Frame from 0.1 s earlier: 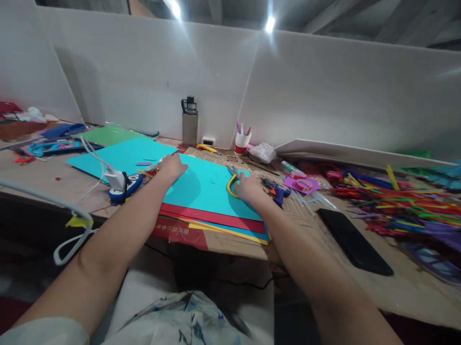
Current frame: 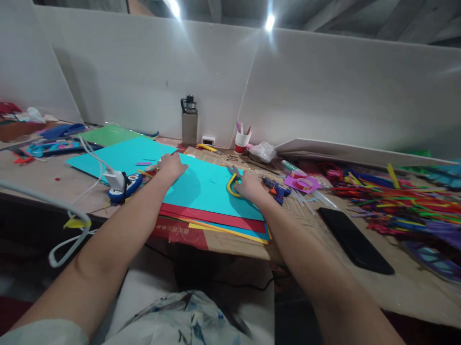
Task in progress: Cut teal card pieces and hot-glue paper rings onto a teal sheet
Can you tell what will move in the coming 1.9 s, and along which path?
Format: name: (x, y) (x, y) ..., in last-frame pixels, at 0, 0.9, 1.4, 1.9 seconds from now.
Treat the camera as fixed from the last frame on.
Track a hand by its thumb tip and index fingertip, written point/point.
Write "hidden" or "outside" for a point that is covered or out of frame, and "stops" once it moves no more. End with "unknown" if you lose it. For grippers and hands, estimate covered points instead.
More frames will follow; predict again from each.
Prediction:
teal card sheet: (207, 186) (205, 184) (196, 180) hidden
scissors with yellow and red handles: (236, 182) (250, 172) (250, 170) (251, 167)
left hand: (186, 165)/(177, 157) (172, 161)/(169, 155) (160, 159)/(158, 156) unknown
right hand: (236, 183)/(243, 175) (249, 170)/(253, 170) unknown

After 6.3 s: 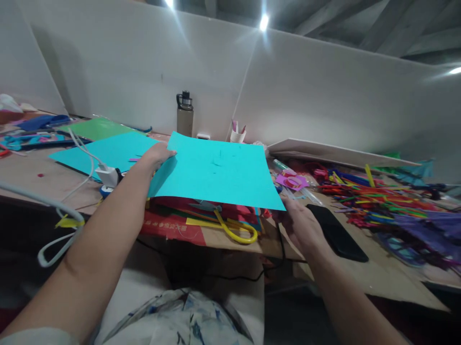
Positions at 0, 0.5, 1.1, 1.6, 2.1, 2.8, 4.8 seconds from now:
teal card sheet: (216, 172) (236, 190) (247, 179) (208, 163) (192, 158) (201, 130) (201, 178)
scissors with yellow and red handles: (232, 221) (232, 221) (232, 221) (232, 221) (227, 217) (303, 216) (330, 241)
left hand: (176, 153)/(174, 153) (185, 150)/(189, 148) (177, 143)/(176, 148) (173, 147)/(175, 147) (170, 139)/(173, 138) (162, 124)/(173, 128) (177, 152)/(177, 151)
right hand: (284, 195)/(269, 201) (286, 223)/(279, 225) (288, 215)/(284, 212) (253, 165)/(253, 163) (232, 225)/(224, 208) (296, 218)/(298, 205) (234, 205)/(236, 193)

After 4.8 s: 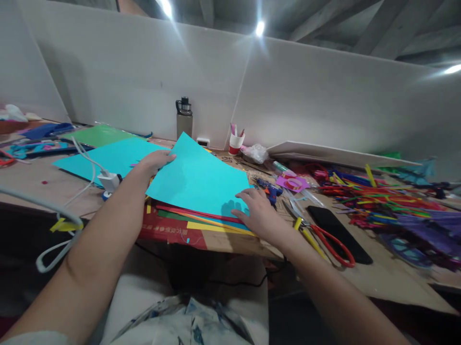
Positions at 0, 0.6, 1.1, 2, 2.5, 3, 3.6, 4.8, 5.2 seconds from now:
teal card sheet: (202, 182) (200, 170) (201, 156) (219, 174) (220, 185) (217, 199) (214, 206) (234, 214) (218, 237)
left hand: (178, 156)/(178, 156) (172, 143)/(177, 142) (167, 137)/(174, 135) (169, 140)/(159, 145) (180, 151)/(183, 144) (182, 172)/(183, 167) (185, 172)/(182, 170) unknown
right hand: (235, 208)/(237, 197) (243, 185)/(256, 171) (240, 181)/(241, 175) (278, 179)/(276, 185) (275, 185)/(273, 189) (260, 190)/(260, 177) (256, 194)/(258, 180) (297, 198)/(282, 193) (279, 305)/(252, 256)

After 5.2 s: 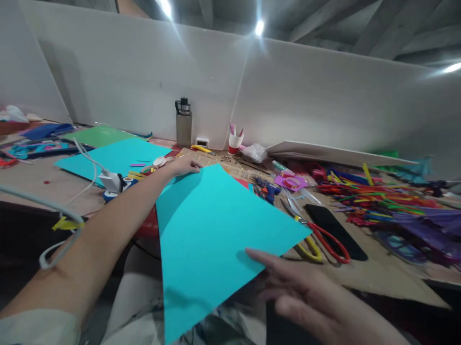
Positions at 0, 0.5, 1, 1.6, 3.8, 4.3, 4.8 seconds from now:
teal card sheet: (216, 235) (198, 243) (198, 242) (199, 247) (199, 243) stops
white and red paper ring: hidden hidden hidden hidden (158, 140) (181, 157) (180, 152)
left hand: (197, 171)/(202, 169) (209, 180)/(215, 178) (212, 172)/(218, 171) (207, 176)/(211, 177) unknown
right hand: (273, 297)/(248, 252) outside/(222, 298) (208, 192)/(213, 181) (191, 215)/(196, 196) (162, 147)/(161, 147) (186, 164)/(184, 161) (185, 159)/(184, 159)

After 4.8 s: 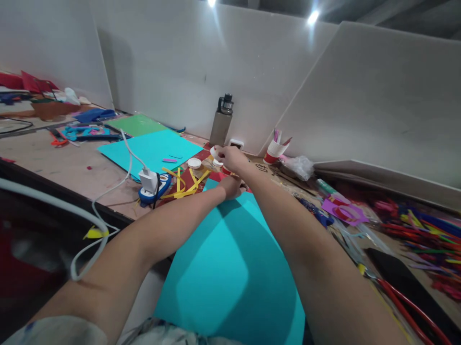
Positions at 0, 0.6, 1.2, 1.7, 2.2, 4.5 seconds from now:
white and red paper ring: (217, 151) (258, 167) (262, 166) (267, 174) (270, 166) (232, 181)
left hand: (247, 188)/(247, 186) (247, 168)/(248, 172) (249, 167)/(245, 169) (249, 173)/(246, 173) (245, 173)/(242, 166) (227, 157)/(225, 154)
right hand: (221, 160)/(219, 160) (255, 171)/(252, 176) (259, 174)/(255, 172) (268, 181)/(262, 180) (272, 176)/(266, 175) (237, 192)/(234, 193)

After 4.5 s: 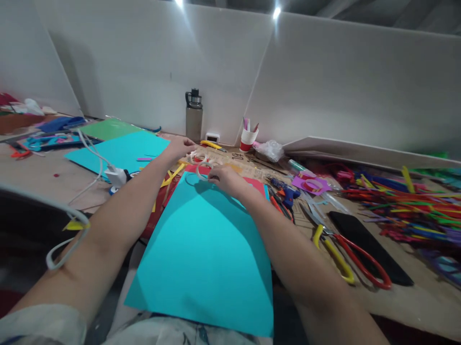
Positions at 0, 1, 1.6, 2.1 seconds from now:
white and red paper ring: (204, 172) (193, 182) (195, 151) (190, 152)
left hand: (198, 150)/(195, 148) (194, 174)/(196, 169) (190, 152)/(190, 153) (191, 149)/(193, 153)
right hand: (210, 181)/(207, 183) (210, 179)/(210, 173) (222, 172)/(223, 171) (216, 167)/(216, 167)

